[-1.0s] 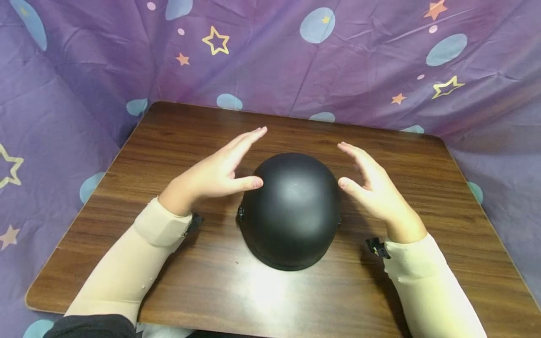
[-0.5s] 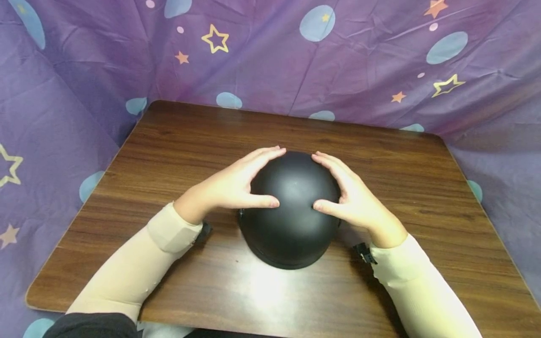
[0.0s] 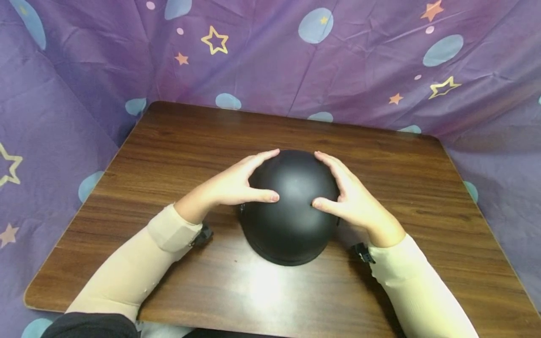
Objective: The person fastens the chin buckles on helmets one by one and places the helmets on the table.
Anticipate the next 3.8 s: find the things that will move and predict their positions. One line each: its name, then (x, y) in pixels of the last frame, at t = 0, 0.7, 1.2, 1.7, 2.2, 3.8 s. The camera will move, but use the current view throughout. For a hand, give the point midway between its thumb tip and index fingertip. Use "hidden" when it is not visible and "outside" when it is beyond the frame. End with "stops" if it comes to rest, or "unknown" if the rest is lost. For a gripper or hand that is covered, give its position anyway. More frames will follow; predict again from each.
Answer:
black helmet: (290, 207) (292, 203) (292, 199) (295, 191) (300, 184) (307, 180)
left hand: (285, 173) (278, 175) (276, 174) (281, 169) (290, 170) (305, 179)
right hand: (320, 178) (318, 181) (321, 181) (326, 174) (331, 171) (324, 174)

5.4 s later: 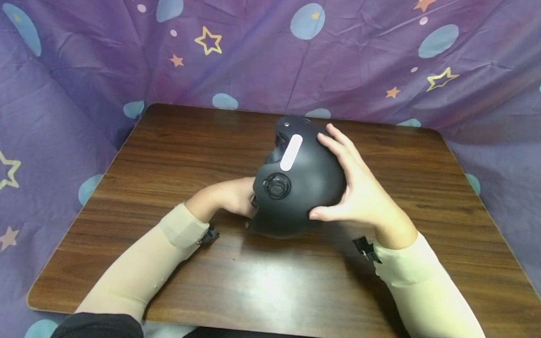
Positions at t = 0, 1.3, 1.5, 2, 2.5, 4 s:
black helmet: (299, 177) (304, 179) (307, 178) (306, 174) (302, 169) (302, 161)
right hand: (320, 174) (334, 160) (341, 156) (339, 158) (343, 157) (268, 184)

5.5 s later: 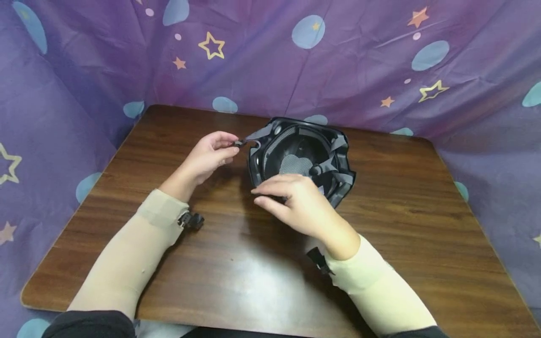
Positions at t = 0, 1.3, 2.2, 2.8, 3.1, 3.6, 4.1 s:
left hand: (247, 145) (276, 160) (288, 168) (289, 168) (290, 168) (286, 164) (286, 169)
right hand: (264, 194) (306, 155) (306, 156) (301, 158) (299, 159) (304, 157) (343, 139)

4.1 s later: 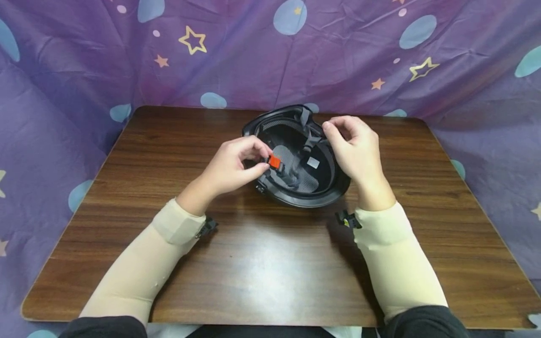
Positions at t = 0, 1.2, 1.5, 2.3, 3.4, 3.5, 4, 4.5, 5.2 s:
black helmet: (297, 157) (294, 157) (287, 156) (281, 157) (288, 162) (288, 162) (288, 162) (288, 156) (292, 151)
left hand: (274, 162) (265, 157) (264, 154) (268, 156) (273, 164) (275, 164) (275, 162) (268, 159) (264, 157)
right hand: (331, 127) (306, 143) (303, 144) (313, 139) (294, 151) (297, 153) (301, 154) (303, 151) (315, 145)

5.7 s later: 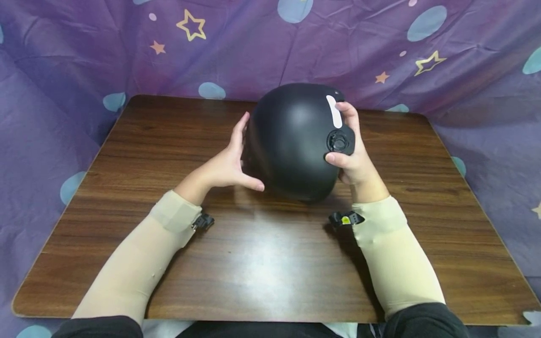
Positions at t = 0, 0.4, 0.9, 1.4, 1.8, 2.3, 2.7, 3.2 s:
black helmet: (298, 142) (293, 142) (290, 140) (290, 140) (294, 141) (292, 143) (293, 146) (293, 153)
right hand: (335, 132) (333, 135) (325, 138) (324, 147) (334, 143) (332, 145) (332, 147) (333, 153)

